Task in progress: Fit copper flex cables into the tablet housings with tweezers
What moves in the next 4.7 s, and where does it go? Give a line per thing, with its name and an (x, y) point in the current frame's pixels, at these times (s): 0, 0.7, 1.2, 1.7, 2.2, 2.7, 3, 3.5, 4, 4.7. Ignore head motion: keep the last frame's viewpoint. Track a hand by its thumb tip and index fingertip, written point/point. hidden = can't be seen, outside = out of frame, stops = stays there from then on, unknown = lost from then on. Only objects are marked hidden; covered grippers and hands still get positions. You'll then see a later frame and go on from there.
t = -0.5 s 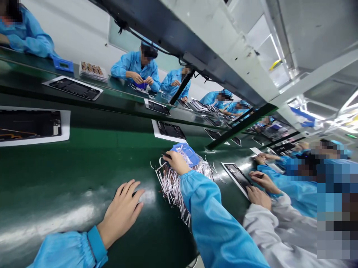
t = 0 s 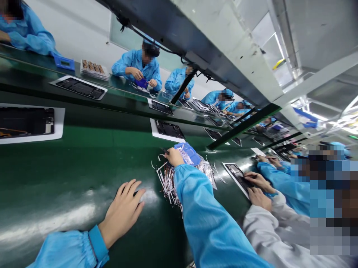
black tweezers: (166, 152) (196, 150) (189, 155) (162, 161) (210, 184) (200, 176) (197, 174) stops
right hand: (163, 155)/(166, 152) (190, 149)/(192, 147) (182, 155)/(181, 154) (161, 160)/(161, 162) (202, 182)/(204, 181) (196, 178)/(199, 177) (194, 177)/(197, 175) stops

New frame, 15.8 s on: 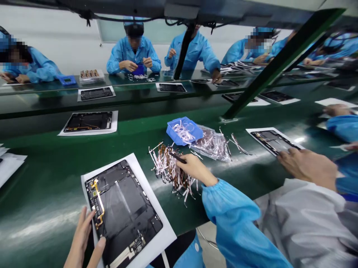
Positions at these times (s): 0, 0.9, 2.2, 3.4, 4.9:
black tweezers: (178, 158) (162, 221) (138, 232) (156, 215) (125, 220)
copper flex cable: hidden (143, 232) (126, 236) (135, 217) (112, 209)
left hand: (102, 229)/(93, 208) (143, 233)/(148, 250) (130, 247)/(132, 253) (127, 237)/(131, 235) (95, 244)/(97, 238)
right hand: (177, 161)/(180, 168) (140, 220)/(144, 233) (139, 234)/(132, 233) (143, 221)/(147, 218) (106, 228)/(114, 226)

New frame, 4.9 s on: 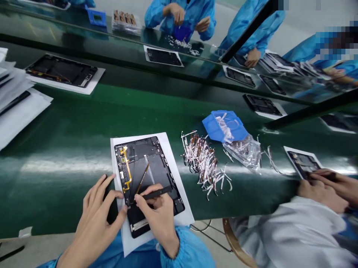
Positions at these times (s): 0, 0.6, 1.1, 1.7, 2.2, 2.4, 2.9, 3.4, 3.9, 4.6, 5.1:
black tweezers: (156, 194) (155, 194) (154, 194) (154, 195) (153, 195) (154, 196) (153, 203) (126, 210) (132, 209) (162, 216) (157, 219)
copper flex cable: (142, 179) (143, 178) (142, 179) (140, 177) (140, 177) (141, 177) (131, 208) (117, 225) (123, 217) (141, 212) (139, 213)
left hand: (120, 204)/(121, 198) (122, 201)/(120, 199) (123, 200)/(121, 198) (124, 201)/(122, 197) (125, 201)/(121, 198) (125, 201)/(121, 199) (126, 207)/(129, 190) unknown
right hand: (136, 195)/(143, 195) (136, 195)/(143, 196) (136, 195)/(141, 197) (137, 196)/(139, 197) (136, 196)/(139, 196) (137, 196)/(140, 198) (137, 203)/(140, 201) (127, 211)/(127, 207) (128, 210)/(132, 200) (142, 209)/(141, 210) (141, 209)/(141, 216)

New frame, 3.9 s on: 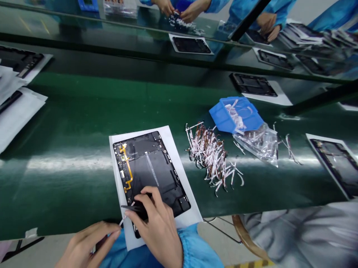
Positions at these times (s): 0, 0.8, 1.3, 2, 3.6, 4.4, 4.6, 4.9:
black tweezers: (135, 209) (165, 217) (160, 220) (192, 255) (147, 199) (151, 164) (150, 163) (149, 162)
copper flex cable: (125, 217) (143, 213) (140, 214) hidden hidden (139, 186) (139, 184) (139, 183)
left hand: (116, 235)/(122, 232) (141, 208)/(142, 212) (138, 214)/(139, 212) (130, 217)/(142, 206) (109, 222)/(117, 173) (122, 234)/(133, 201) (122, 229)/(132, 201) (119, 218)/(133, 200)
right hand: (131, 209)/(134, 200) (144, 209)/(142, 211) (143, 210)/(143, 217) (172, 236)/(164, 241) (138, 197)/(132, 200) (139, 167)/(140, 164) (139, 165)/(140, 163) (140, 164)/(139, 161)

